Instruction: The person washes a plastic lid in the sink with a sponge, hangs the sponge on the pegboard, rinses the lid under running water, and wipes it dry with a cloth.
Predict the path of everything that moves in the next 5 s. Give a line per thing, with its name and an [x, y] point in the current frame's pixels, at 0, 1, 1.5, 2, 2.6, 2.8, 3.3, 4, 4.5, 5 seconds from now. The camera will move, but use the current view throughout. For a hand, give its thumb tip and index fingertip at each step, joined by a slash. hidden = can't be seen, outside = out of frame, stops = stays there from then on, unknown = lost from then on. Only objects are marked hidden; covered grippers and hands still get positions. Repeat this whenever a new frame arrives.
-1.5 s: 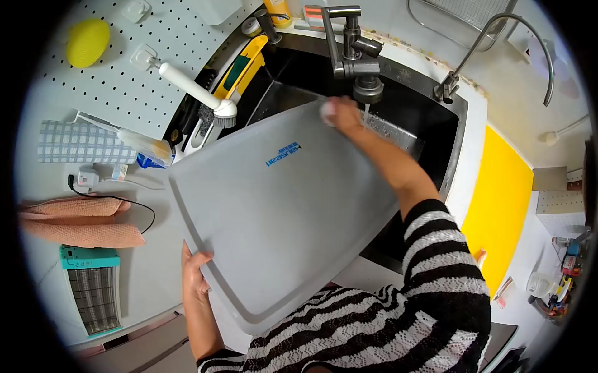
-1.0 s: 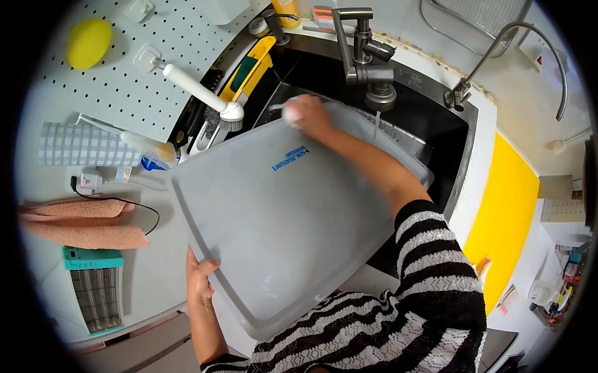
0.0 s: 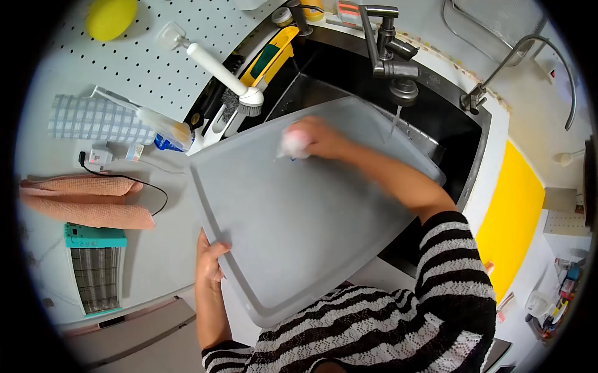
large gray plastic lid: [308, 198] [311, 197] [309, 201] [308, 197] [288, 203] [294, 208] [294, 212] [301, 207] [309, 214] [318, 206]
pink and white mesh sponge: [296, 143] [350, 174] [350, 184] [351, 100] [262, 130] [199, 171] [295, 139] [318, 192] [400, 186] [389, 162]
left hand: [227, 246]/[223, 220] [226, 239]/[224, 215] [228, 242]/[226, 219] [230, 246]/[227, 222] [231, 247]/[225, 220] [235, 249]/[229, 222] [236, 248]/[229, 224] [229, 233]/[240, 224] [264, 257]/[277, 253] [274, 255]/[279, 246]
right hand: [307, 146]/[297, 127] [363, 178]/[354, 155] [362, 184]/[349, 163] [350, 106]/[355, 91] [259, 135]/[260, 114] [203, 173]/[196, 150] [295, 145]/[297, 128] [322, 200]/[310, 175] [397, 194]/[395, 168] [391, 173]/[385, 154]

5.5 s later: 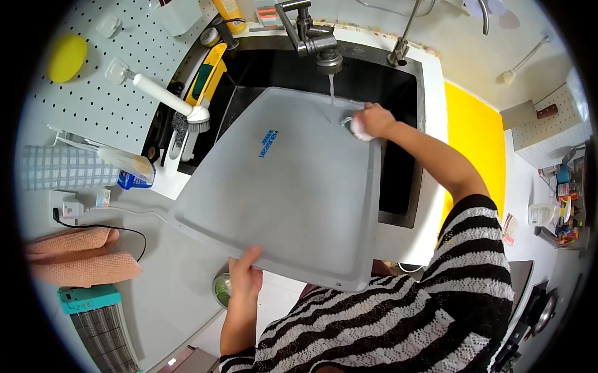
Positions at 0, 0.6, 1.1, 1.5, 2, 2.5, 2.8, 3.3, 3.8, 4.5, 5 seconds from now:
large gray plastic lid: [292, 180] [290, 188] [280, 184] [277, 177] [271, 163] [261, 172] [266, 173] [282, 171] [260, 198] [282, 229] [332, 200]
pink and white mesh sponge: [363, 126] [353, 136] [349, 131] [266, 128] [270, 91] [217, 152] [201, 215] [218, 220] [367, 187] [428, 152] [419, 174]
left hand: [251, 245]/[250, 233] [168, 236]/[176, 225] [200, 214]/[205, 183] [202, 214]/[208, 184] [205, 214]/[207, 183] [198, 193]/[213, 185] [192, 190]/[214, 186] [215, 195]/[226, 179] [189, 219]/[201, 203] [235, 294]/[259, 274] [343, 289]/[365, 287]
right hand: [362, 124]/[355, 116] [351, 137]/[343, 122] [346, 134]/[354, 114] [267, 136]/[264, 116] [267, 99]/[262, 86] [221, 157]/[210, 142] [214, 227]/[191, 208] [239, 230]/[216, 215] [380, 201]/[362, 175] [429, 166]/[432, 129] [420, 186]/[418, 155]

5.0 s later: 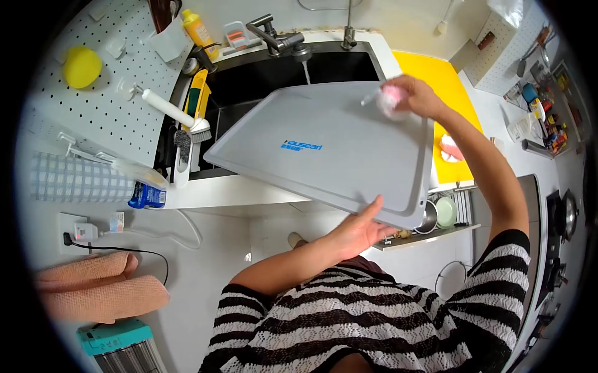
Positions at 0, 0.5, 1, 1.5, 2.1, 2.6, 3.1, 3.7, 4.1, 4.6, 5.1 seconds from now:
large gray plastic lid: [338, 135] [314, 131] [313, 107] [315, 113] [316, 109] [317, 110] [319, 111] [341, 123] [344, 125] [347, 131] [338, 115]
pink and white mesh sponge: [393, 101] [390, 102] [372, 76] [303, 90] [279, 102] [280, 90] [274, 106] [278, 108] [294, 101] [287, 100] [297, 93]
left hand: [377, 197]/[394, 198] [261, 183]/[268, 163] [285, 160]/[292, 147] [288, 165]/[300, 148] [290, 166]/[304, 148] [290, 163]/[305, 148] [290, 164]/[304, 149] [266, 128]/[259, 124] [270, 132]/[268, 136] [270, 137]/[267, 140] [265, 130]/[264, 138]
right hand: [398, 108]/[387, 88] [396, 109]/[386, 90] [378, 83]/[366, 64] [304, 94]/[301, 83] [283, 101]/[278, 92] [280, 96]/[277, 86] [278, 109]/[272, 97] [284, 110]/[278, 102] [294, 104]/[292, 99] [285, 106]/[283, 97] [290, 96]/[291, 86]

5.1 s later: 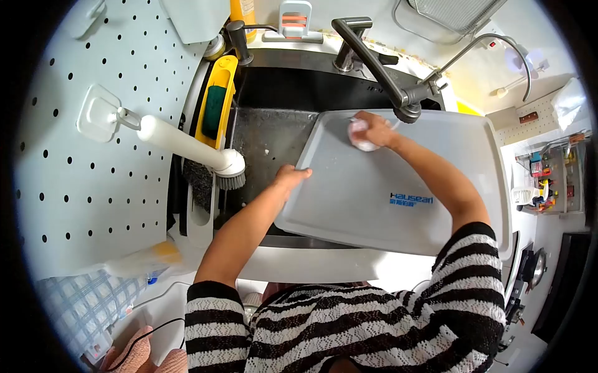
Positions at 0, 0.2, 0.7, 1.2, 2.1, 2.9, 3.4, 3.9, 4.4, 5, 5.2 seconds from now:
pink and white mesh sponge: [362, 134] [377, 136] [368, 129] [312, 121] [354, 147] [319, 116] [325, 142] [377, 133] [347, 130] [314, 88] [301, 68]
left hand: [312, 171]/[302, 174] [314, 171]/[309, 177] [316, 148]/[316, 154] [318, 155]/[317, 153] [322, 156]/[313, 153] [318, 157]/[309, 154] [312, 155]/[306, 155] [309, 152]/[298, 145] [324, 122]/[317, 105] [282, 60]/[270, 32] [250, 44]/[244, 14]
right hand: [353, 137]/[353, 120] [371, 138]/[372, 120] [364, 134]/[364, 118] [315, 128]/[309, 115] [353, 154]/[342, 144] [321, 127]/[322, 109] [327, 151]/[316, 131] [372, 135]/[370, 121] [349, 136]/[350, 115] [324, 74]/[315, 76] [305, 65]/[309, 57]

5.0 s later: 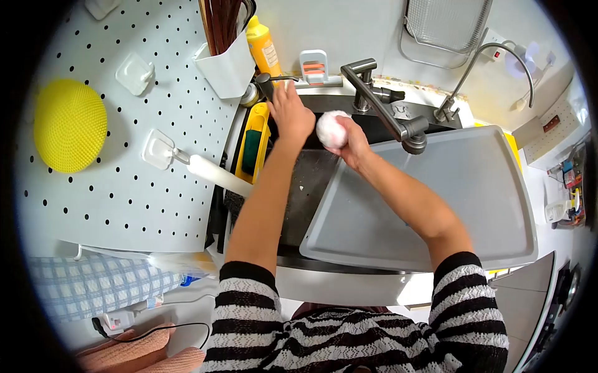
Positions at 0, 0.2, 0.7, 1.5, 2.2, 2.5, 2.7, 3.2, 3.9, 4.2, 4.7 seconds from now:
large gray plastic lid: [422, 199] [422, 199] [422, 199] [422, 199] [408, 201] [401, 199] [405, 202] [407, 203] [402, 208] stops
pink and white mesh sponge: [333, 130] [322, 112] [309, 99] [308, 94] [334, 184] [329, 177] [337, 163] [339, 164] [351, 162] [346, 166] [348, 157]
left hand: [303, 107]/[290, 84] [276, 94]/[268, 68] [272, 97]/[266, 71] [271, 98]/[266, 73] [338, 198]/[336, 199] [337, 201]/[335, 198] stops
right hand: [338, 117]/[334, 119] [324, 110]/[329, 101] [307, 95]/[323, 88] [309, 92]/[322, 83] [342, 179]/[330, 170] [336, 172]/[326, 168] [344, 164]/[334, 159] [347, 167]/[337, 159] [353, 166]/[349, 155] [349, 169]/[344, 154] [346, 165]/[345, 151]

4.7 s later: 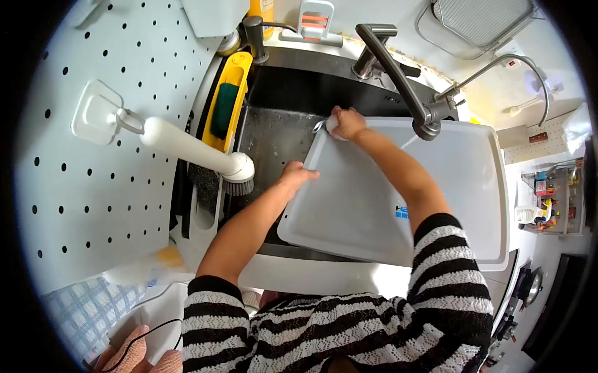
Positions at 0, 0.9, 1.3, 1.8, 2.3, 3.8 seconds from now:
pink and white mesh sponge: [335, 126] [313, 136] [322, 126] [319, 128] [329, 126] [325, 124]
right hand: [331, 135]/[331, 119] [312, 140]/[312, 121] [317, 134]/[317, 116] [317, 134]/[319, 114] [322, 132]/[326, 111] [326, 133]/[327, 114]

